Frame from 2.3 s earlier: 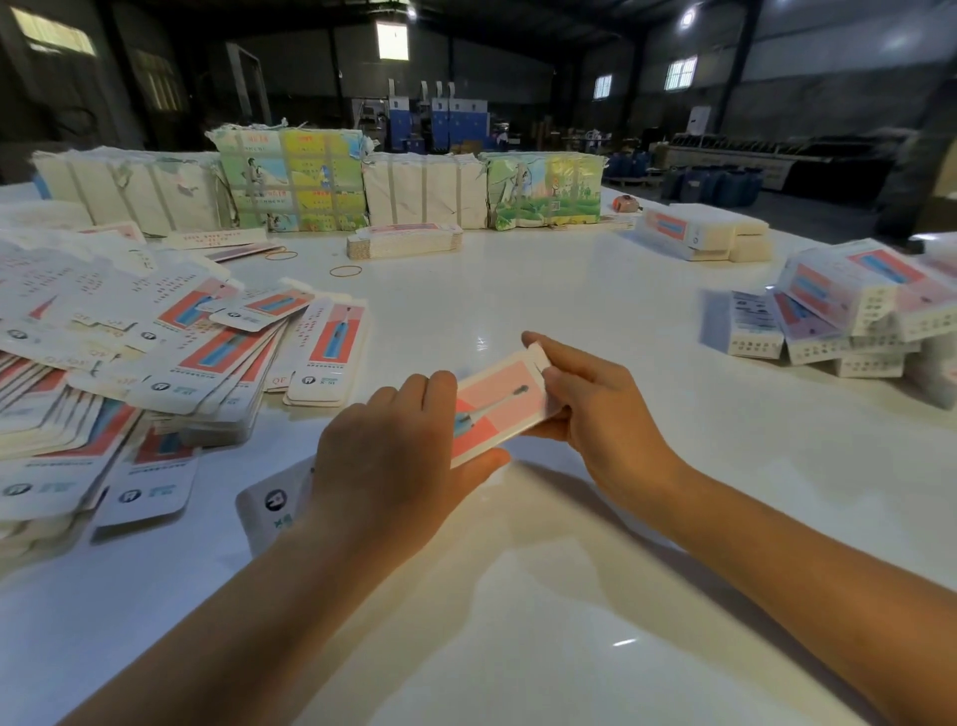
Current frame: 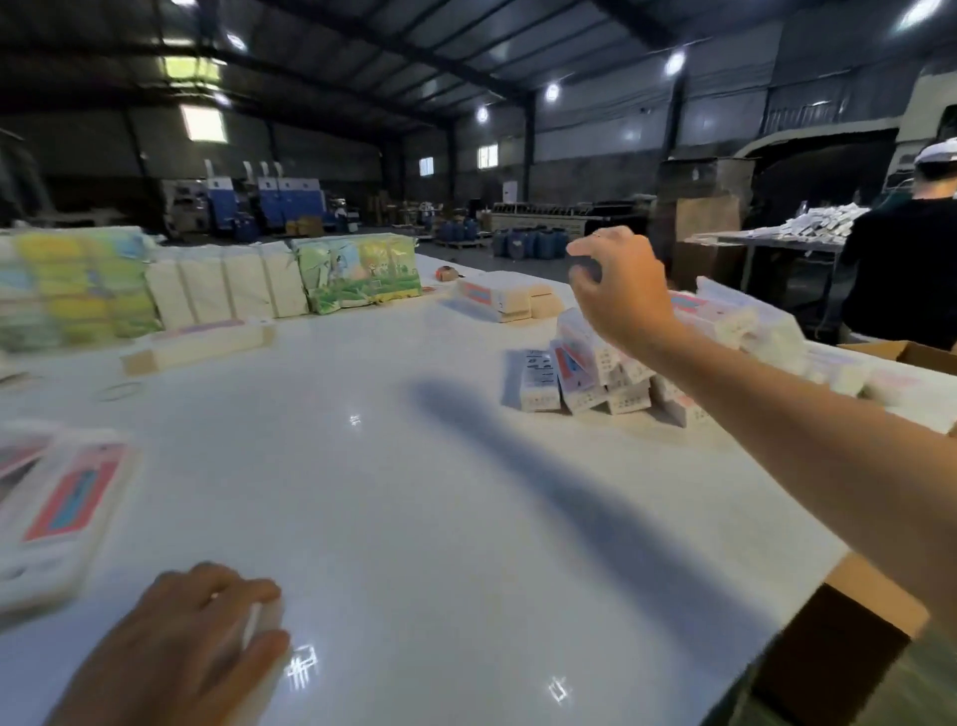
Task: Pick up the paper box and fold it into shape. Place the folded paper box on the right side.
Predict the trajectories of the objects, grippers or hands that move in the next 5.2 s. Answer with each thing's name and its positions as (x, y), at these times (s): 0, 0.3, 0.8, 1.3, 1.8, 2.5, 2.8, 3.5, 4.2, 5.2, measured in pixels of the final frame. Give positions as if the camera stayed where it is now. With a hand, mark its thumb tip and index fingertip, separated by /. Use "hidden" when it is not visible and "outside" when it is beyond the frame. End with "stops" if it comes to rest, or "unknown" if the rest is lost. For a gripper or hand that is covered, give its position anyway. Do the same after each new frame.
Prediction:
white and pink toothbrush box: outside outside outside outside (111, 474) (218, 589) (202, 576) (129, 583) (183, 594) (174, 599)

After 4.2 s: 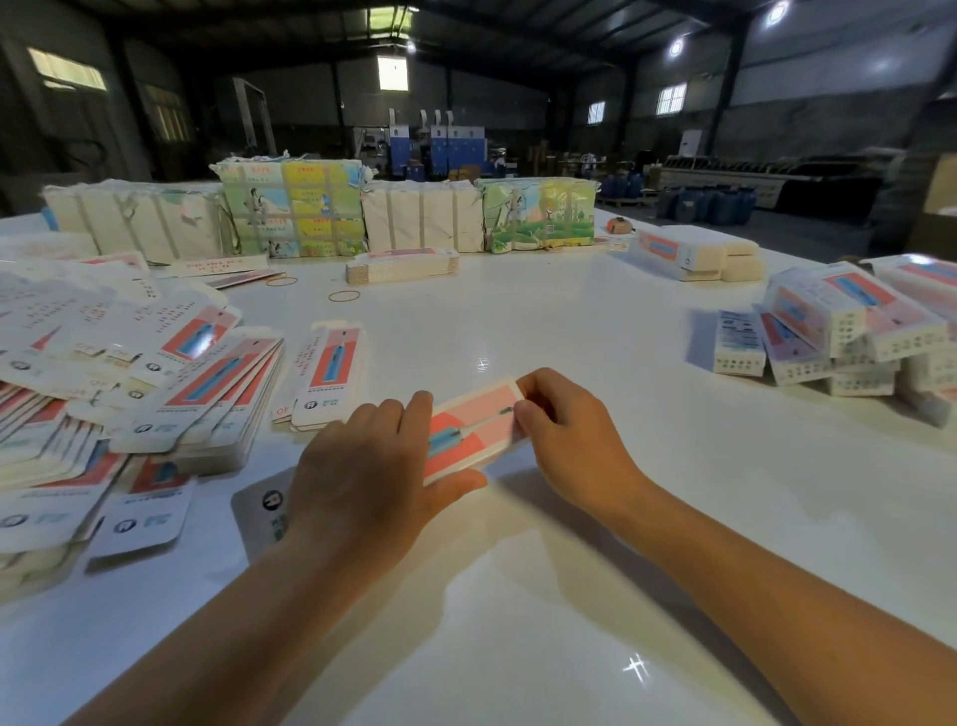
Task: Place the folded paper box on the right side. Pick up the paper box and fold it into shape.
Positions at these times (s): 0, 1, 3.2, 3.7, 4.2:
white and pink toothbrush box: (434, 446) (430, 447) outside hidden hidden
white and pink toothbrush box: (325, 370) (325, 370) (325, 370) (325, 370) (331, 398)
right hand: (525, 399)/(512, 413) (521, 389)/(487, 422) outside (488, 445)/(484, 452) (488, 441)/(495, 460)

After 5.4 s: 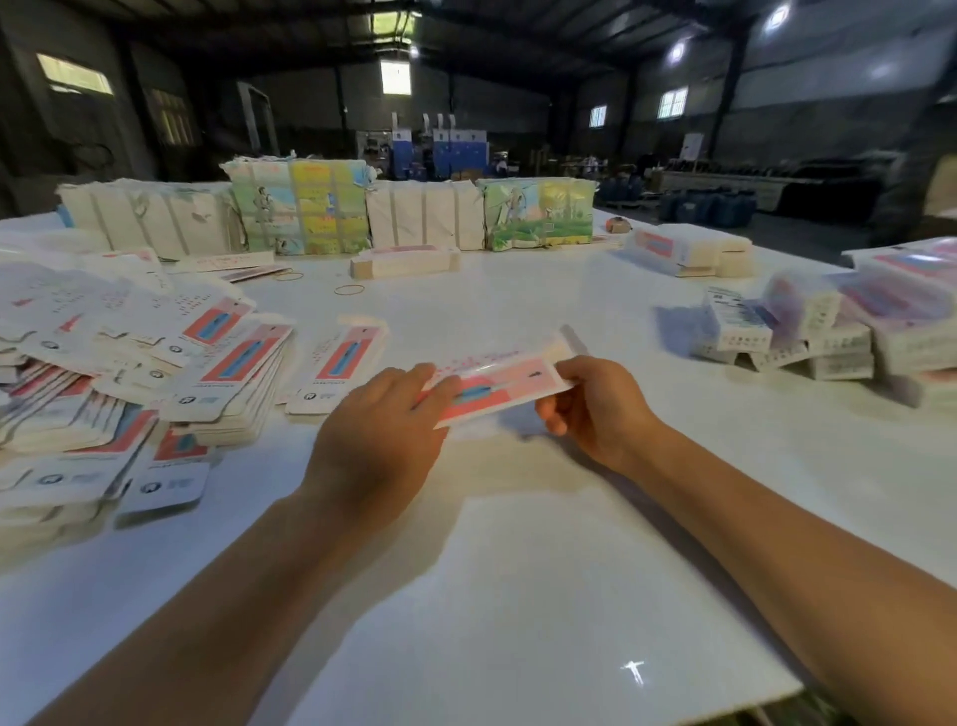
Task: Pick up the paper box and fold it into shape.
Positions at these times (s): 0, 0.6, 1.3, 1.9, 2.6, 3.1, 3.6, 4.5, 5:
white and pink toothbrush box: (464, 392) (438, 393) (446, 415) (452, 411) (450, 412) (457, 416) (443, 405) (419, 431) (807, 173)
left hand: (433, 442)/(430, 389) (462, 421)/(411, 386) (467, 455)/(416, 419) (486, 445)/(440, 379) (481, 436)/(426, 401) (482, 452)/(426, 404) (472, 431)/(415, 393) unknown
right hand: (556, 371)/(536, 382) (529, 356)/(513, 367) (533, 374)/(514, 382) (512, 370)/(523, 364) (546, 368)/(506, 362) (535, 365)/(530, 400) (513, 382)/(496, 363) (492, 453)/(481, 387) (797, 208)/(813, 183)

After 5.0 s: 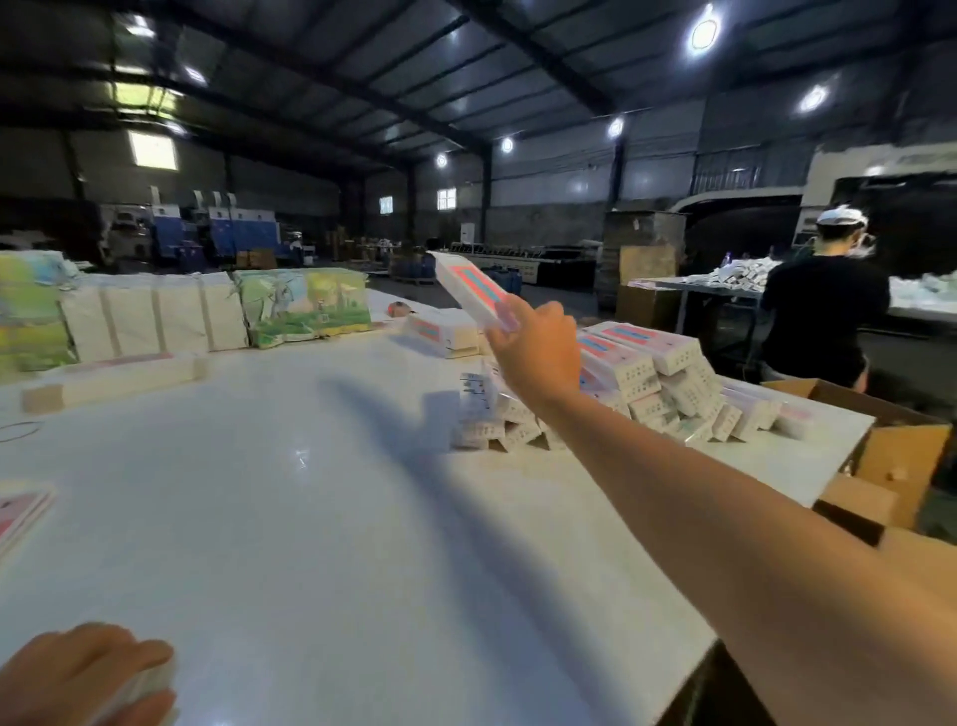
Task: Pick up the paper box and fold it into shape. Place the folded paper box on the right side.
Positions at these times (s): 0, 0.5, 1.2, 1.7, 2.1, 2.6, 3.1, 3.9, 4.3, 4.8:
white and pink toothbrush box: (481, 295) (515, 371) hidden hidden hidden (550, 377) stops
white and pink toothbrush box: (15, 516) (15, 516) (15, 516) outside outside (27, 712) (69, 651) (63, 642) (73, 641) (84, 641)
right hand: (493, 316)/(502, 295) (509, 359)/(519, 333) (182, 611)/(176, 607) (181, 609)/(193, 630) (192, 606)/(190, 621) (261, 537)/(227, 538) (238, 547)/(209, 556) (187, 555)/(199, 508) (199, 557)/(183, 561) (191, 548)/(200, 587)

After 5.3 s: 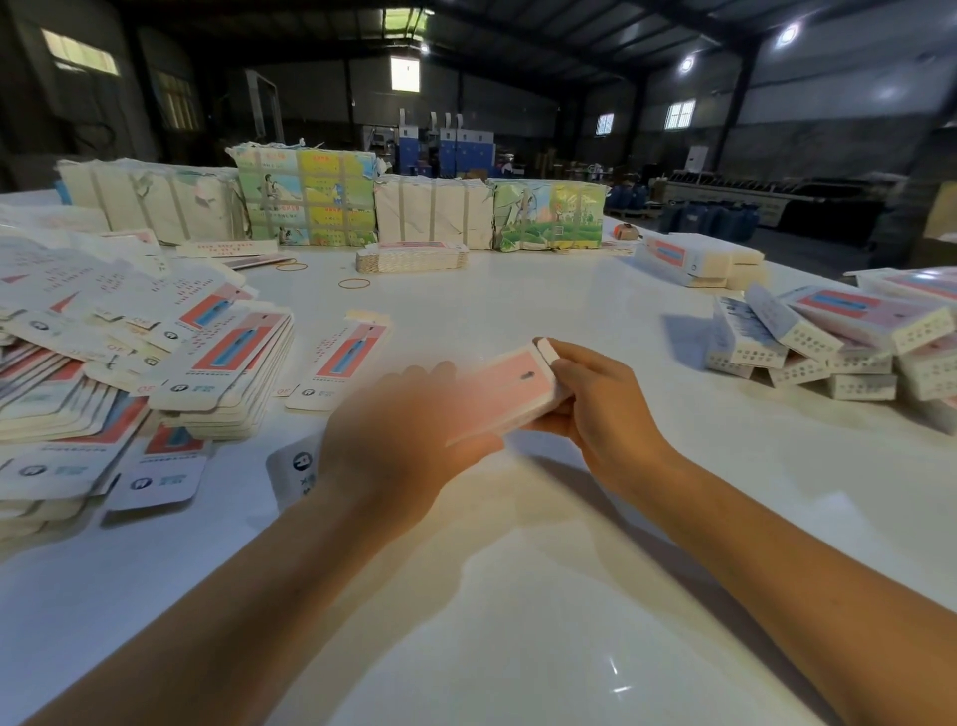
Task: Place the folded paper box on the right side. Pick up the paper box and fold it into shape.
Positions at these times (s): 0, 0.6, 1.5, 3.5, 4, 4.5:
right hand: (556, 370)/(513, 368) (526, 370)/(520, 376) (546, 367)/(516, 360) unknown

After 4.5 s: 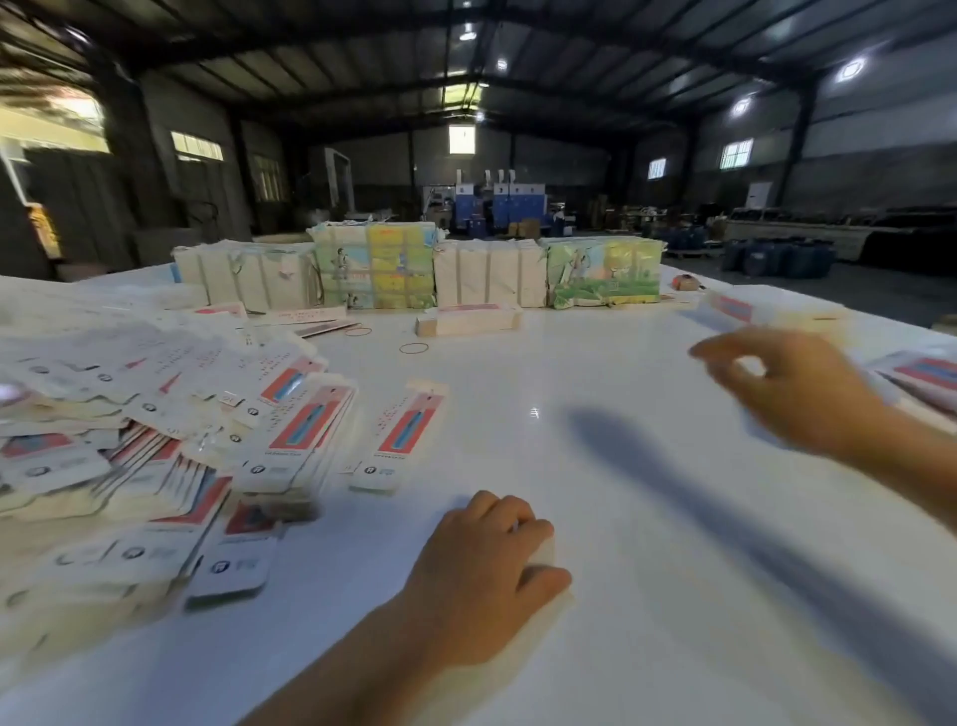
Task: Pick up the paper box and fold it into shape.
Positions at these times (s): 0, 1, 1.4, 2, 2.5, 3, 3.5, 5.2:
white and pink toothbrush box: (396, 436) (411, 421) (459, 386) (521, 518) (512, 508) (502, 494) (518, 507) (547, 517)
left hand: (569, 559)/(562, 524) (431, 432)/(398, 427) (425, 414)/(447, 390) (547, 569)/(519, 473) (550, 561)/(512, 451) (536, 528)/(496, 464) (556, 550)/(501, 489) (579, 564)/(518, 486)
right hand: (718, 342)/(699, 339) (594, 504)/(587, 514) (592, 498)/(591, 510) (607, 509)/(605, 501) (620, 474)/(601, 489) (618, 460)/(599, 461) (614, 466)/(592, 465) (642, 450)/(606, 450)

